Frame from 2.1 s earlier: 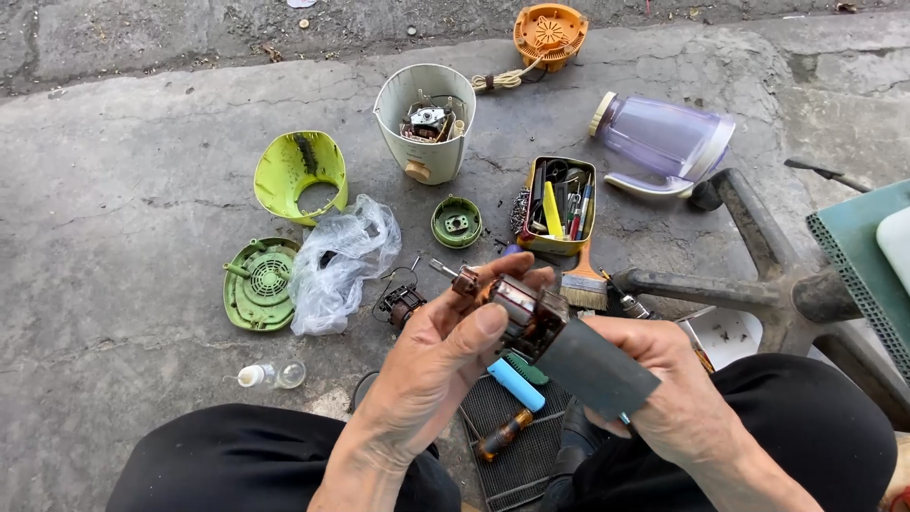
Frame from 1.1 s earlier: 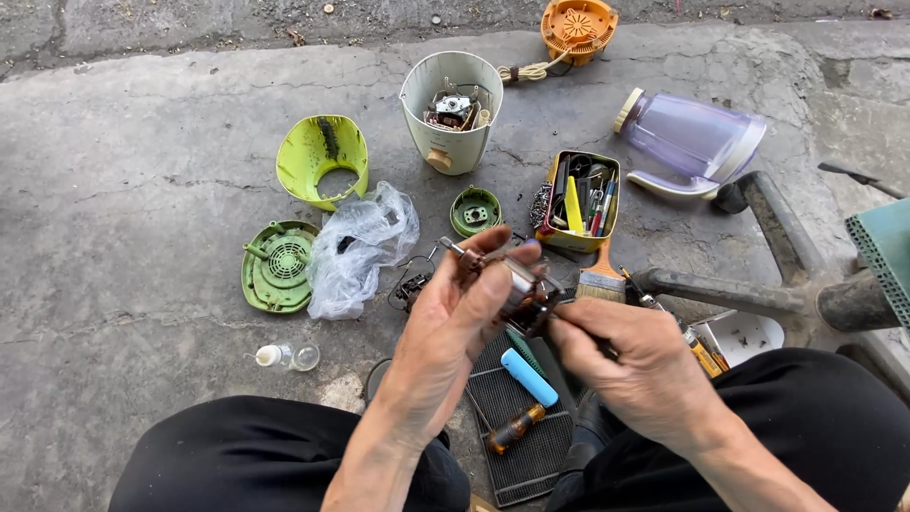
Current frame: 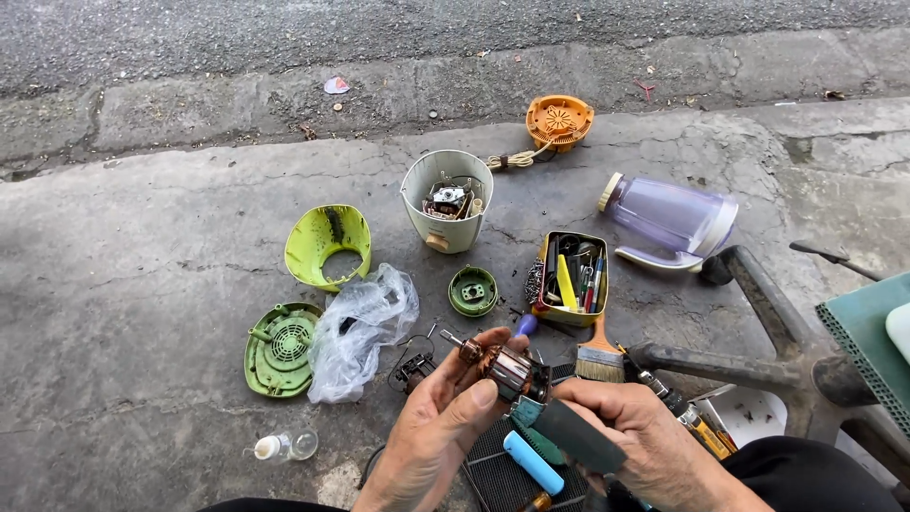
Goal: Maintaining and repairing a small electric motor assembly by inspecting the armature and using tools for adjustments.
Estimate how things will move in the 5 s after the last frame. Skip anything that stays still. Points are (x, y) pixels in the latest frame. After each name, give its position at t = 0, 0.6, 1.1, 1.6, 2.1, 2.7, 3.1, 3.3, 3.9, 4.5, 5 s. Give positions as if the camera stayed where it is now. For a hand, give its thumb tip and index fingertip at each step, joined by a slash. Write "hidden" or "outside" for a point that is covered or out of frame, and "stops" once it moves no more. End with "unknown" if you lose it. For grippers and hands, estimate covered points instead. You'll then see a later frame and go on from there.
motor armature with bracket: (509, 370) (510, 382) (503, 392) (496, 394) (497, 384) (501, 379) (502, 380) (503, 374) (500, 372) (487, 376) (500, 377)
dark gray sandpaper piece: (577, 435) (577, 426) (576, 439) (540, 460) (554, 447) (536, 441) (538, 451) (544, 454) (544, 425) (574, 404) (573, 433)
left hand: (492, 391)/(505, 332) (508, 388)/(515, 356) (496, 402)/(497, 367) (487, 402)/(481, 372) (491, 398)/(482, 364) (498, 376)/(489, 375) (495, 379)/(495, 365) (492, 388)/(502, 336) (495, 385)/(494, 372) (484, 372)/(488, 370) (511, 397)/(497, 365)
right hand: (561, 407)/(554, 439) (552, 426)/(559, 434) (552, 439)/(538, 431) (543, 443)/(543, 443) (545, 435)/(536, 432) (543, 423)/(541, 404) (546, 422)/(541, 404) (550, 420)/(544, 414) (547, 415)/(544, 392) (553, 421)/(550, 398) (555, 406)/(547, 402)

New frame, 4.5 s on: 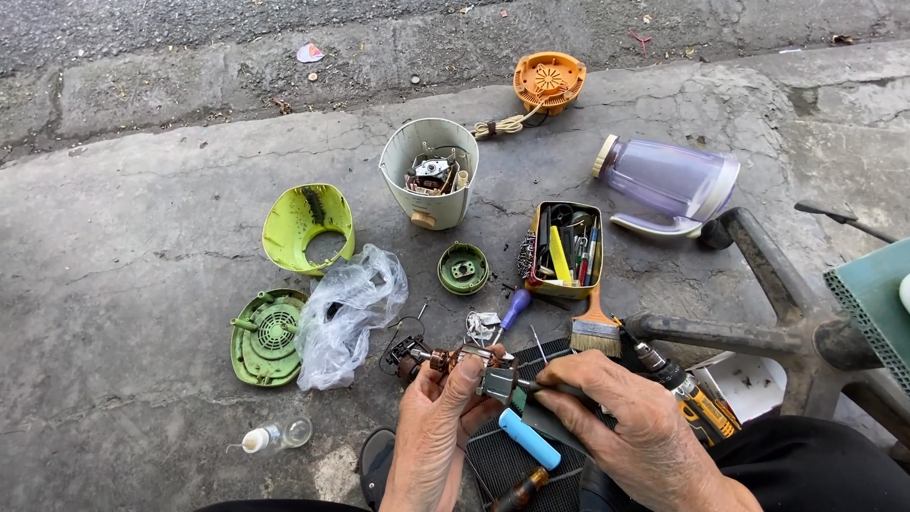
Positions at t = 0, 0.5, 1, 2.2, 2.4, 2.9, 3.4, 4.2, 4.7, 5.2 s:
motor armature with bracket: (476, 367) (490, 368) (484, 384) (480, 394) (480, 399) (488, 392) (493, 389) (477, 383) (485, 392) (523, 390)
dark gray sandpaper piece: (569, 394) (568, 421) (525, 464) (551, 456) (531, 461) (535, 455) (553, 460) (544, 445) (554, 466) (585, 453)
left hand: (473, 364)/(478, 358) (501, 392)/(487, 355) (481, 369)/(488, 381) (489, 404)/(496, 374) (471, 390)/(484, 376) (462, 387)/(483, 366) (466, 385)/(487, 366) (463, 389)/(482, 356) (468, 404)/(488, 356) (517, 398)/(509, 372)
right hand: (547, 412)/(543, 388) (549, 395)/(541, 390) (535, 437)/(530, 425) (540, 455)/(549, 436) (537, 449)/(539, 434) (542, 445)/(546, 434) (544, 441)/(553, 434) (536, 435)/(531, 413) (536, 431)/(516, 443) (571, 449)/(563, 450)

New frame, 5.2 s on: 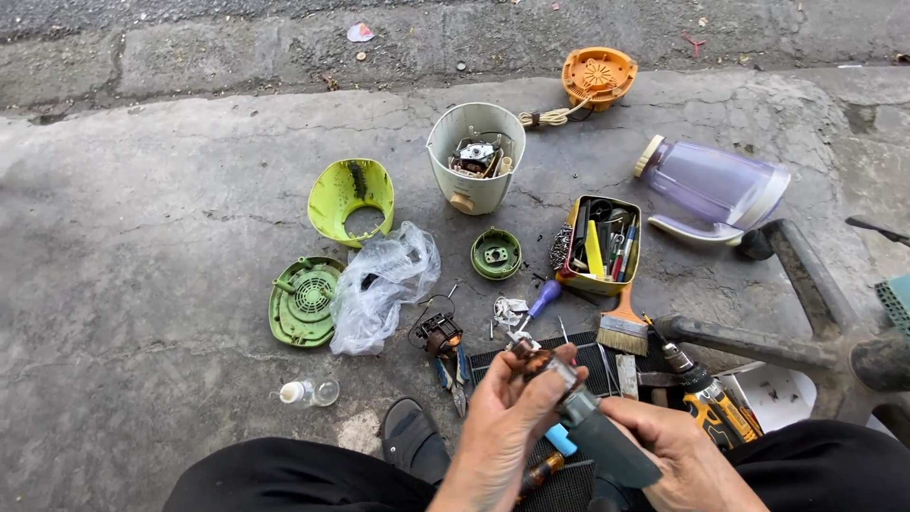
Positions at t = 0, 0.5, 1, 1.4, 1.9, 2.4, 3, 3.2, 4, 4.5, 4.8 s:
motor armature with bracket: (559, 378) (581, 372) (592, 367) (610, 369) (618, 371) (619, 370) (584, 375) (568, 373) (518, 350) (530, 377) (534, 417)
dark gray sandpaper piece: (614, 448) (620, 437) (657, 445) (693, 448) (700, 444) (690, 461) (645, 452) (604, 431) (574, 348) stops
left hand: (559, 382)/(547, 359) (577, 365)/(563, 362) (592, 377)/(579, 348) (586, 379)/(614, 331) (594, 380)/(619, 341) (609, 392)/(628, 337) (574, 384)/(592, 348) (563, 362)/(575, 353) (505, 337)/(524, 342) (491, 358)/(523, 356) (550, 456)/(547, 434)
right hand: (600, 443)/(592, 443) (615, 428)/(604, 408) (650, 464)/(624, 418) (675, 422)/(640, 434) (691, 425)/(659, 429) (686, 448)/(649, 420) (630, 437)/(611, 422) (605, 417)/(604, 391) (561, 409)/(591, 334) (555, 430)/(556, 346) (582, 465)/(551, 381)

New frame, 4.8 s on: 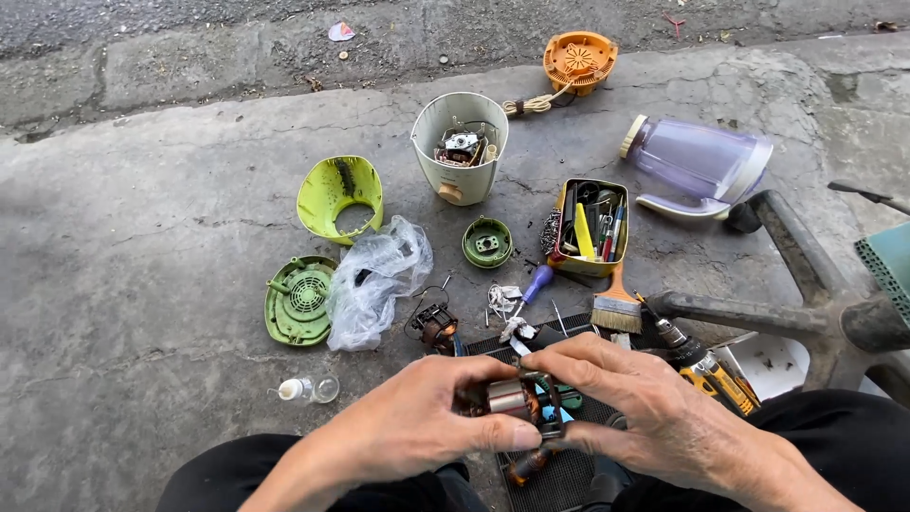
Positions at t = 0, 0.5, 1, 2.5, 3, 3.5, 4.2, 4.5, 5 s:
motor armature with bracket: (512, 400) (509, 381) (503, 364) (507, 386) (515, 389) (513, 402) (487, 432) (506, 441) (520, 437)
left hand: (526, 434)/(526, 415) (510, 432)/(508, 390) (513, 414)/(507, 391) (524, 423)/(515, 387) (542, 431)/(516, 447) (541, 439)/(547, 436) (514, 445)/(501, 406) (533, 458)/(511, 397) (510, 445)/(504, 406)
right hand: (561, 442)/(525, 363) (540, 410)/(517, 365) (515, 382)/(512, 351) (528, 389)/(523, 363) (540, 373)/(508, 348) (552, 367)/(510, 377) (528, 475)/(507, 427) (549, 468)/(503, 437) (531, 476)/(531, 435)

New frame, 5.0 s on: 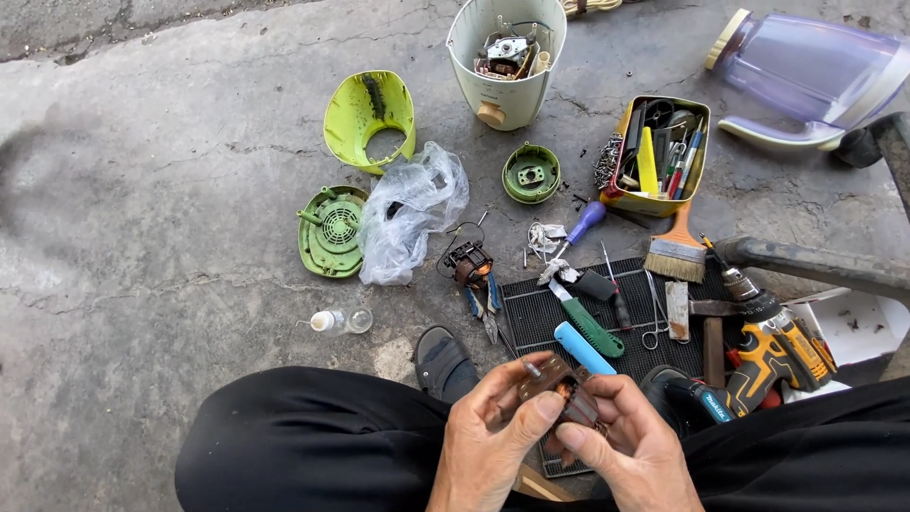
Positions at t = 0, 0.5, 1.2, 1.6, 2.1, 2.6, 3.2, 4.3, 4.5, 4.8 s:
motor armature with bracket: (563, 395) (582, 407) (587, 419) (579, 400) (600, 452) (601, 472) (590, 463) (589, 434) (582, 428) (582, 403)
left hand: (551, 406)/(547, 364) (570, 430)/(568, 372) (566, 433)/(576, 386) (572, 426)/(567, 370) (606, 486)/(607, 424) (612, 510)/(612, 447) (610, 483)/(591, 434) (613, 454)/(592, 411) (587, 427)/(584, 408) (533, 384)/(574, 376)
right hand: (572, 434)/(575, 392) (578, 457)/(595, 385) (609, 450)/(573, 430) (584, 442)/(600, 384) (595, 497)/(575, 470) (602, 507)/(581, 472) (593, 511)/(570, 479) (585, 495)/(562, 429) (556, 485)/(582, 496) (568, 434)/(570, 416)

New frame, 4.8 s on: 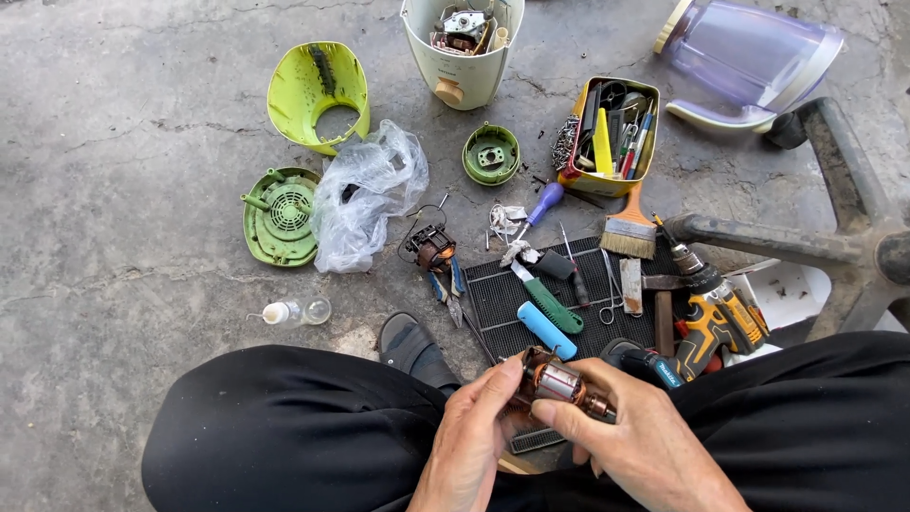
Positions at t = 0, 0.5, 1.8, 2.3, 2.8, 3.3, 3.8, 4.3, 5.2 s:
motor armature with bracket: (559, 384) (562, 383) (556, 380) (560, 376) (563, 378) (563, 379) (527, 363) (461, 324) (495, 325)
thin red-handled screwdriver: (574, 266) (574, 266) (574, 266) (574, 266) (574, 266) (574, 266) (574, 266) (574, 266) (611, 284)
left hand: (511, 368)/(550, 358) (509, 377)/(551, 374) (508, 377)/(547, 379) (509, 376)/(547, 379) (512, 377)/(543, 372) (516, 381)/(537, 359) (515, 382)/(519, 367) (458, 320)/(459, 317) (472, 312)/(502, 318)
right hand: (546, 415)/(546, 398) (554, 409)/(550, 394) (552, 416)/(566, 385) (556, 401)/(559, 391) (558, 403)/(557, 383) (555, 407)/(552, 383) (524, 387)/(522, 368) (537, 341)/(540, 325) (610, 297)/(594, 299)

